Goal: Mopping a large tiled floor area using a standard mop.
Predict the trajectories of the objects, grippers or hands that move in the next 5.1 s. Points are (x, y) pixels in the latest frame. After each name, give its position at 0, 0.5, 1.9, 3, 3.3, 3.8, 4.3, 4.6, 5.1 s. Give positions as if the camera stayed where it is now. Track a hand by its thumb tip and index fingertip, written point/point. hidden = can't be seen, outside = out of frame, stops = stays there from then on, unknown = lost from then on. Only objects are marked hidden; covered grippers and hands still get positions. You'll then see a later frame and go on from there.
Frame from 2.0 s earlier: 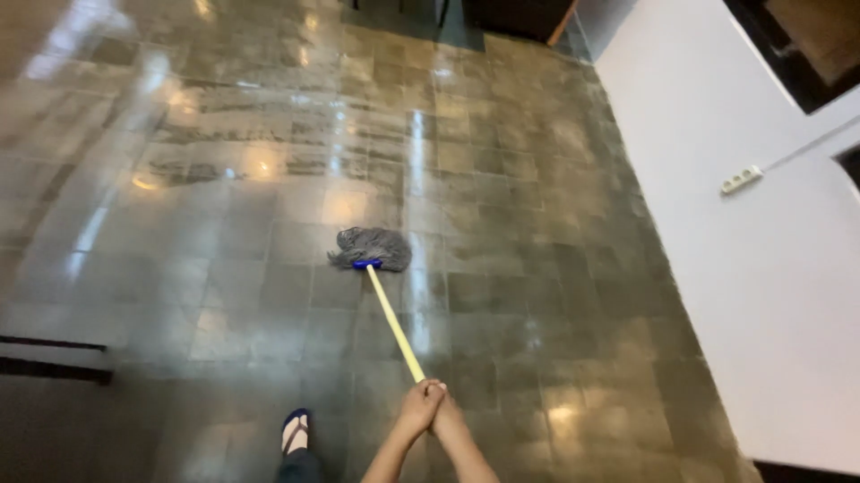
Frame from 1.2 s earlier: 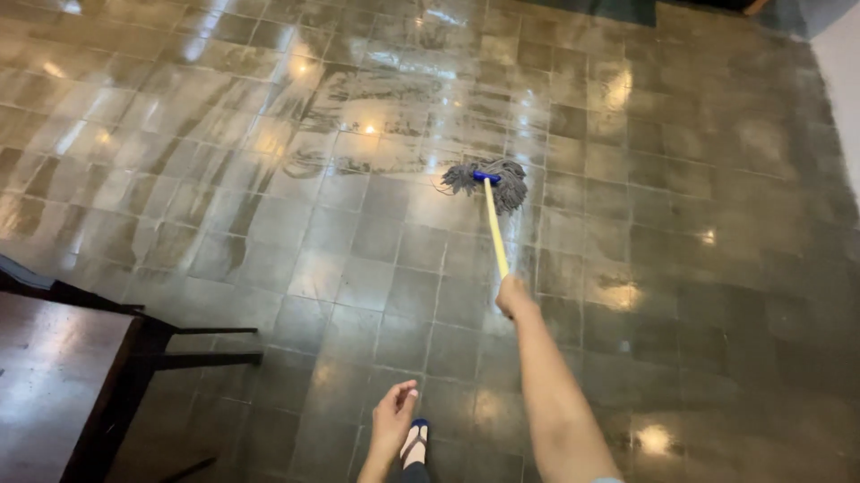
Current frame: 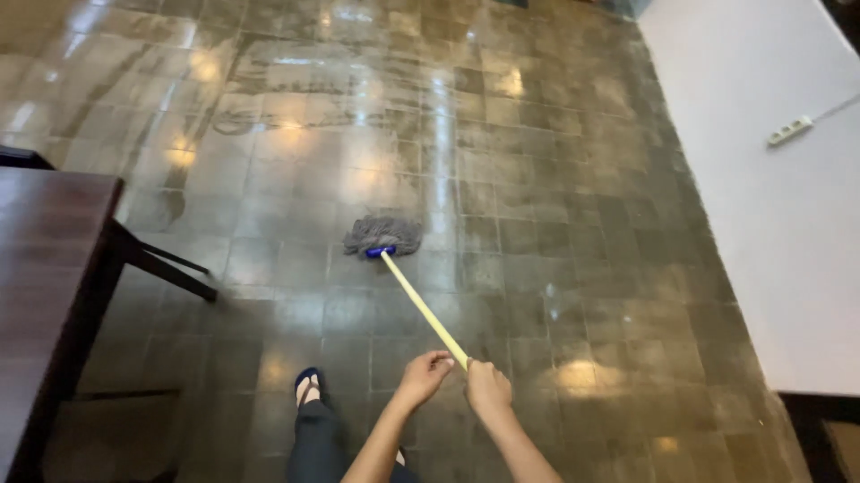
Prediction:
string mop with yellow handle: (418, 302) (359, 172) (315, 164) (244, 173) (196, 118) (225, 181) (163, 121) (132, 89) (173, 94)
left hand: (452, 364)/(446, 356) (182, 223)/(178, 217) (130, 196)/(119, 171) (132, 195)/(119, 171) (131, 193)/(114, 169) (129, 192)/(113, 167) (126, 199)/(110, 177) (165, 98)/(115, 76) (137, 89)/(155, 104)
right hand: (473, 370)/(472, 371) (376, 211)/(380, 216) (336, 227)/(346, 223) (293, 226)/(297, 213) (243, 160)/(247, 164) (283, 228)/(284, 221) (218, 169)/(206, 165) (170, 112)/(159, 117) (169, 154)/(184, 153)

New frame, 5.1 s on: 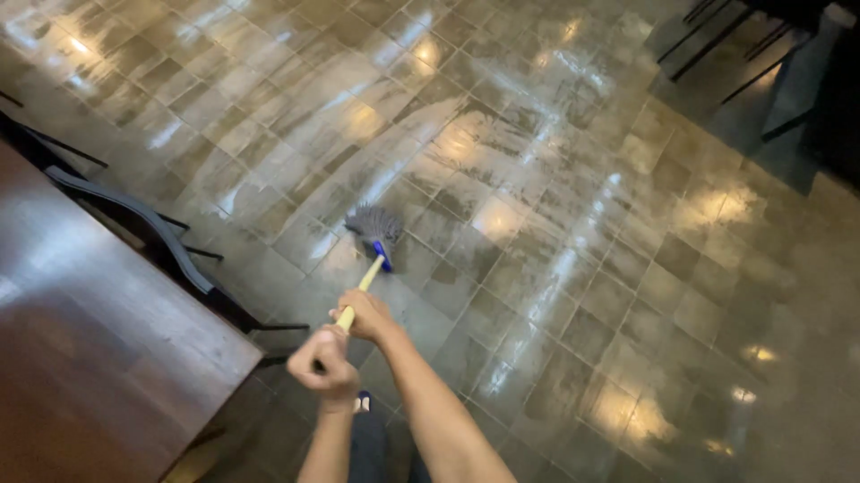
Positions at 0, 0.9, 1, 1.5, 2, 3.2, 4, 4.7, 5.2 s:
string mop with yellow handle: (365, 283) (593, 428) (575, 412) (344, 362) (421, 446) outside outside outside outside
left hand: (326, 335)/(336, 352) (553, 417)/(543, 415) (534, 412)/(530, 420) (313, 454)/(315, 473) (327, 467)/outside outside outside outside outside
right hand: (330, 316)/(344, 316) (539, 410)/(542, 413) (518, 395)/(524, 408) (307, 392)/(316, 387) (373, 444)/(374, 438) outside outside outside outside

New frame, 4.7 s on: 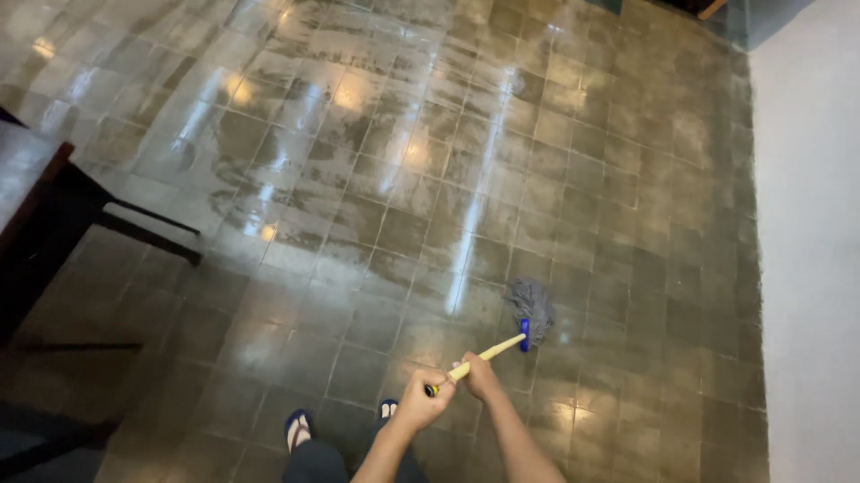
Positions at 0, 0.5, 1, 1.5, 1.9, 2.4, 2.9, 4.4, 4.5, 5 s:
string mop with yellow handle: (492, 352) (258, 344) (100, 396) (359, 404) (493, 449) (282, 448) outside outside outside outside
left hand: (452, 384)/(444, 392) (165, 429)/(173, 443) outside (269, 433)/(273, 450) outside outside outside outside outside outside
right hand: (453, 363)/(462, 367) (231, 383)/(250, 380) (98, 439)/(96, 433) (330, 407)/(334, 405) (442, 459)/(463, 440) (255, 470)/(264, 468) outside outside outside outside

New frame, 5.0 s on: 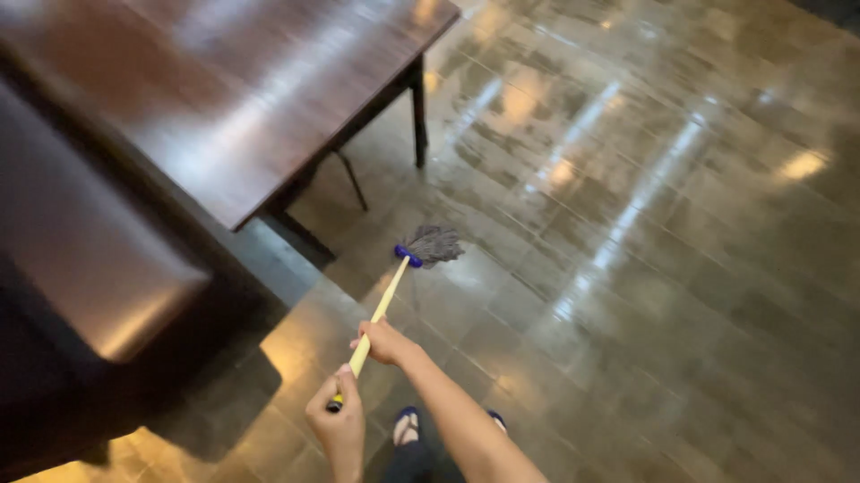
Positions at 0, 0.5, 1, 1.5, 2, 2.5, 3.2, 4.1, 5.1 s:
string mop with yellow handle: (380, 310) (365, 315) (547, 401) (487, 355) (348, 328) (478, 414) outside (249, 429) outside
left hand: (344, 370)/(350, 385) (284, 346)/(292, 360) (496, 390)/(492, 399) (424, 361)/(426, 370) (263, 372)/(271, 384) (408, 402)/(407, 420) outside outside outside
right hand: (352, 347)/(363, 341) (335, 340)/(338, 333) (501, 398)/(504, 396) (450, 357)/(449, 364) (311, 353)/(318, 348) (431, 404)/(435, 398) outside (226, 441)/(231, 435) outside

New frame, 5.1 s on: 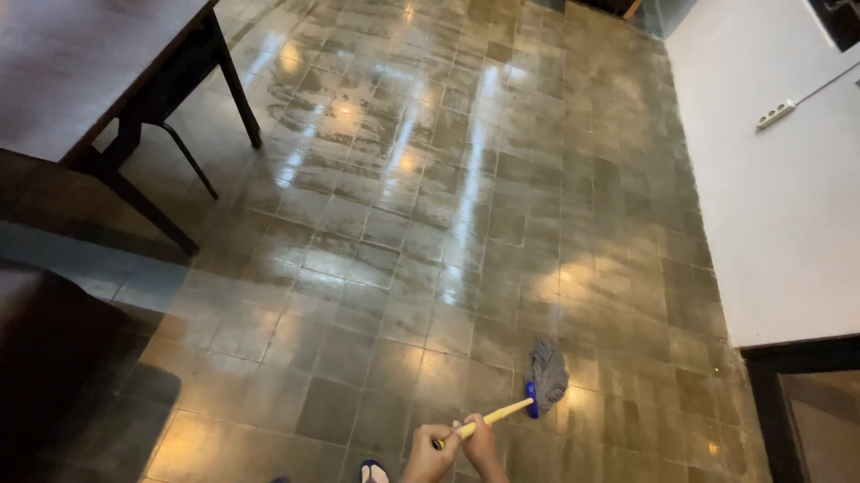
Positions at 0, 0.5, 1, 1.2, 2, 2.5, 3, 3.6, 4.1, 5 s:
string mop with yellow handle: (499, 415) (305, 366) (56, 436) (71, 435) (493, 475) (355, 447) outside outside outside outside
left hand: (461, 430)/(454, 439) (228, 406)/(236, 419) outside outside outside (277, 482)/outside outside outside outside outside
right hand: (452, 420)/(466, 421) (270, 387)/(279, 393) outside/(43, 482) (53, 481)/(59, 471) (457, 477)/(463, 476) (323, 466)/(329, 461) outside outside outside outside

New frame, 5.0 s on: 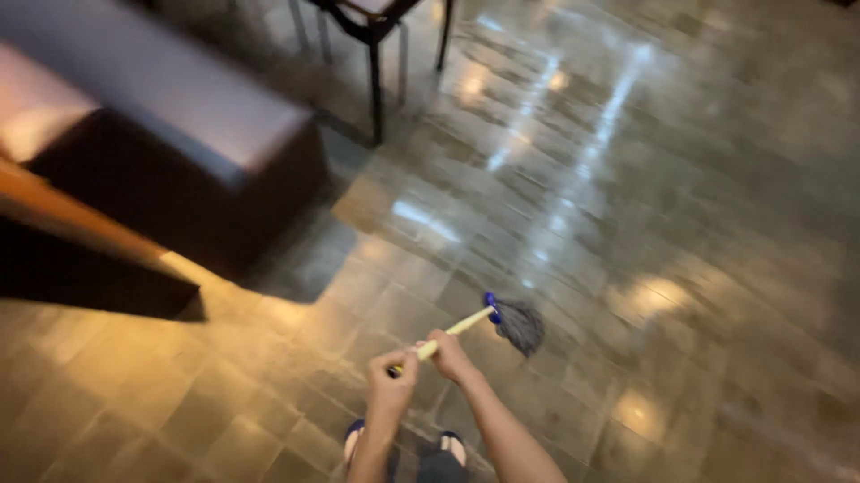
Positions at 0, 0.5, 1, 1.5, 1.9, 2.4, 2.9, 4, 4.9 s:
string mop with yellow handle: (458, 327) (237, 316) (336, 336) (596, 475) (569, 471) (314, 381) (180, 384) outside (106, 452)
left hand: (412, 352)/(413, 361) (147, 388)/(165, 393) (227, 360)/(233, 376) (557, 480)/outside outside (230, 425)/(240, 437) (61, 479)/(73, 479) outside outside
right hand: (421, 345)/(426, 346) (225, 358)/(224, 352) (305, 356)/(308, 347) (543, 465)/(551, 471) (518, 453)/(520, 459) (277, 400)/(288, 399) (148, 425)/(151, 413) outside (109, 478)/(124, 463)

